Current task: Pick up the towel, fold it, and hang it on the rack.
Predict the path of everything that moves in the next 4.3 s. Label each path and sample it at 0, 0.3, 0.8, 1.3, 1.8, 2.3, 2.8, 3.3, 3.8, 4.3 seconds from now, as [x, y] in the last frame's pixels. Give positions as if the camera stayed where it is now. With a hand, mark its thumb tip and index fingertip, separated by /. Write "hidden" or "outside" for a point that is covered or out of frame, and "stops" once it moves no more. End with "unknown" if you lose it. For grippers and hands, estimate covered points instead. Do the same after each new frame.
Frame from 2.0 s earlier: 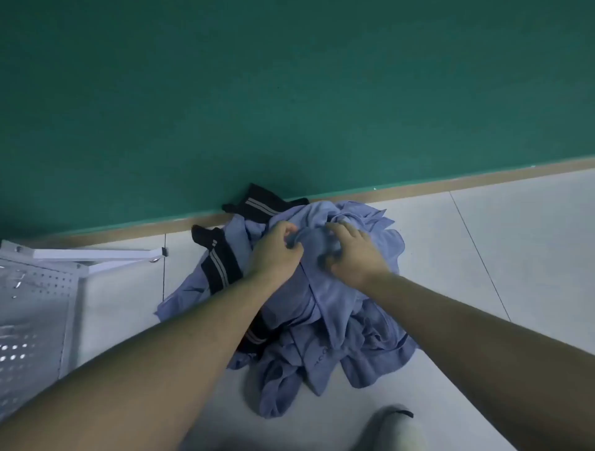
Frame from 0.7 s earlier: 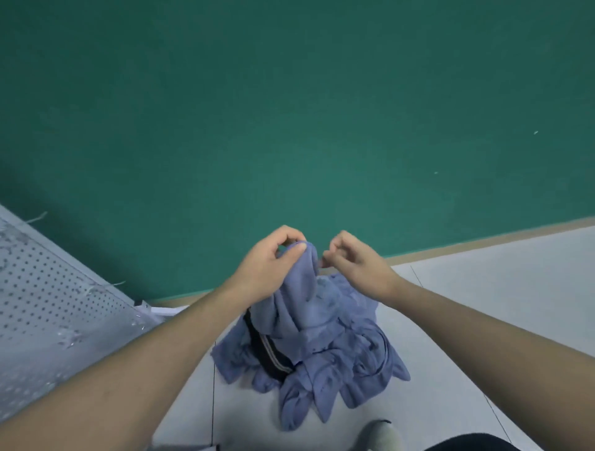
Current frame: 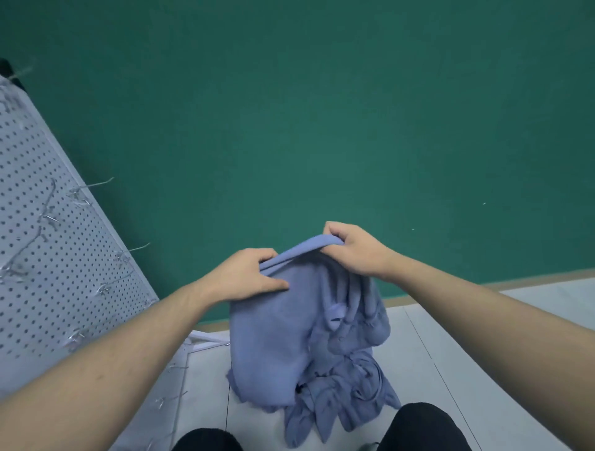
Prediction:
blue-purple towel: [297, 312] [310, 281] [319, 289] [240, 331] [260, 302] [298, 299] [292, 306] [301, 316] [313, 309] [307, 297]
left hand: [286, 284]/[272, 277] [246, 302]/[234, 305] [213, 248]/[217, 240] [289, 234]/[284, 234] [218, 285]/[210, 285] [215, 256]/[229, 265] [276, 233]/[276, 245] [288, 222]/[302, 224] [292, 206]/[297, 201] [282, 196]/[300, 189]
right hand: [323, 245]/[334, 247] [356, 215]/[370, 223] [386, 253]/[406, 244] [295, 255]/[298, 214] [288, 210]/[302, 211] [326, 212]/[349, 208] [303, 233]/[322, 232] [288, 213]/[291, 234] [295, 194]/[294, 217] [314, 220]/[310, 200]

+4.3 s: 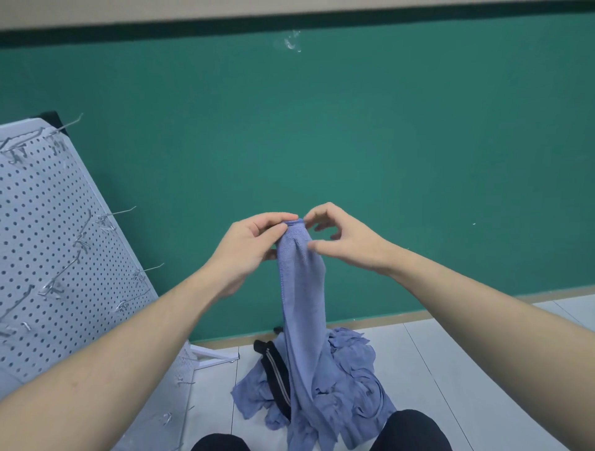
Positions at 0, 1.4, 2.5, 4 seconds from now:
blue-purple towel: [303, 312] [295, 287] [311, 317] [316, 329]
left hand: [283, 226]/[297, 220] [257, 214]/[247, 187] [298, 256]/[317, 265] [292, 282]/[297, 274]
right hand: [309, 246]/[306, 229] [321, 206]/[309, 202] [344, 240]/[315, 280] [342, 273]/[340, 269]

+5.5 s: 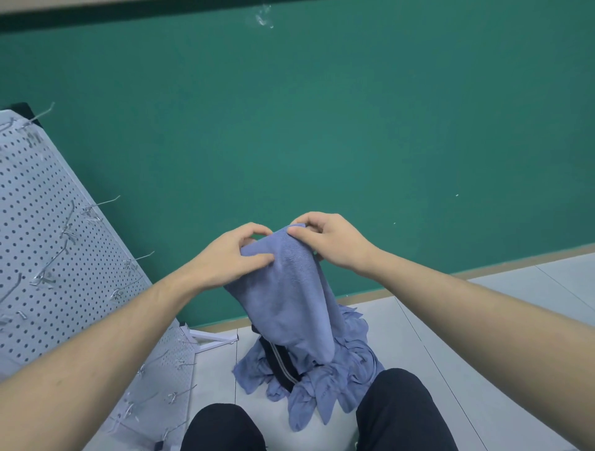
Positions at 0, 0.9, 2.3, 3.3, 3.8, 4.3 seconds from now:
blue-purple towel: [288, 293] [269, 297] [272, 291] [267, 279] [271, 271] [277, 256]
left hand: [274, 255]/[274, 244] [275, 242]/[272, 244] [207, 242]/[213, 248] [205, 283]/[212, 274] [200, 269]/[185, 273] [224, 260]/[211, 224]
right hand: [289, 229]/[288, 235] [299, 310]/[298, 294] [339, 267]/[334, 271] [334, 271]/[322, 262] [351, 248]/[351, 242] [339, 249]/[349, 225]

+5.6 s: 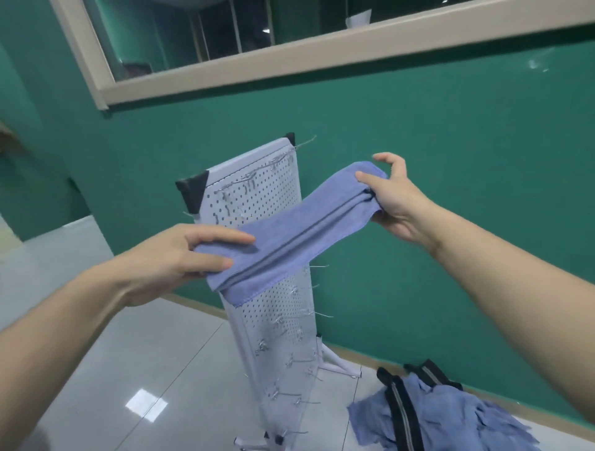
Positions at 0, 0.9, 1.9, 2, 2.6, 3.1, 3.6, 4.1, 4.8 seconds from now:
blue-purple towel: [293, 234] [240, 214] [247, 201] [250, 200] [254, 209] [266, 219] stops
left hand: [248, 265]/[255, 239] [215, 199]/[209, 203] [231, 181]/[245, 176] [235, 177]/[250, 176] [247, 216]/[249, 218] [308, 306]/[288, 317] [421, 348]/[415, 351] [449, 387]/[449, 385] [436, 431]/[436, 432]
right hand: [359, 175]/[371, 159] [281, 184]/[275, 188] [266, 167]/[251, 159] [267, 162]/[253, 157] [252, 172]/[250, 178] [286, 246]/[299, 230] [465, 345]/[463, 344] [496, 410]/[490, 404] [449, 427]/[454, 430]

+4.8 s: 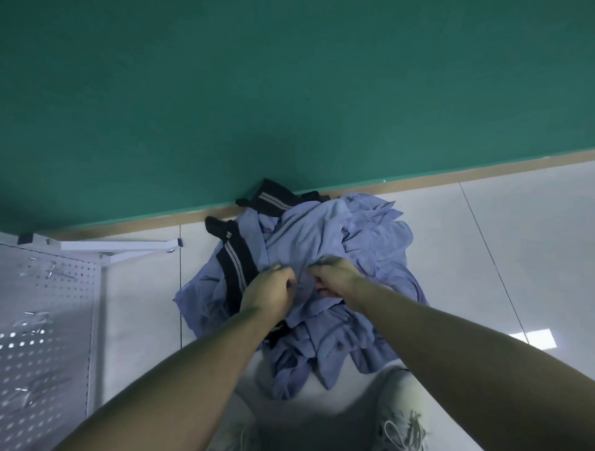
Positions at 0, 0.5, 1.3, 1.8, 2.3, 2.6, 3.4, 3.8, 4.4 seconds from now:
blue-purple towel: [305, 251] [301, 267] hidden hidden hidden hidden hidden hidden hidden
left hand: [291, 284]/[290, 285] [271, 228]/[278, 225] unknown
right hand: [307, 270]/[313, 271] [310, 205]/[329, 212] unknown

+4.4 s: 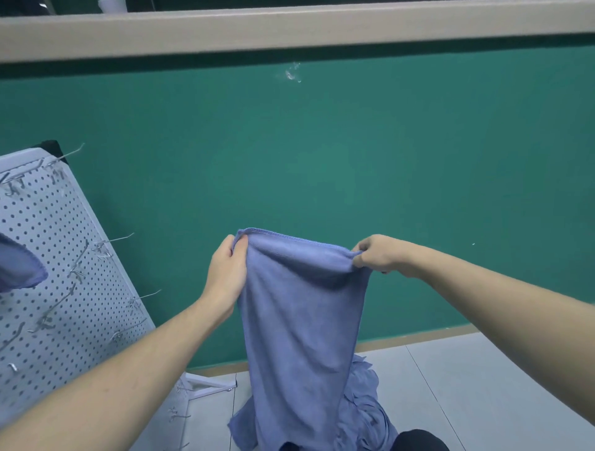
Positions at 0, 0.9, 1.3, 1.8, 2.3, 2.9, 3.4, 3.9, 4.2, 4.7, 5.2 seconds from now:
blue-purple towel: [299, 330] [326, 331] [324, 336] [313, 336] [318, 332] [303, 324] [305, 309] [324, 313] [317, 317] [293, 317] [333, 325]
left hand: [245, 233]/[246, 253] [263, 253]/[264, 254] [309, 243]/[314, 243] [315, 239]/[322, 239] [295, 246]/[308, 240] [271, 241]/[286, 242] [264, 232]/[266, 246] [309, 285]/[319, 282] [293, 263]/[312, 268] [260, 254]/[268, 258] [307, 296]/[313, 287]
right hand: [357, 262]/[354, 266] [352, 247]/[362, 246] [319, 241]/[338, 241] [309, 235]/[311, 240] [330, 236]/[333, 225] [328, 264]/[352, 259] [334, 238]/[320, 244] [323, 212]/[319, 224] [336, 237]/[315, 285] [321, 264]/[315, 276] [336, 249]/[327, 258]

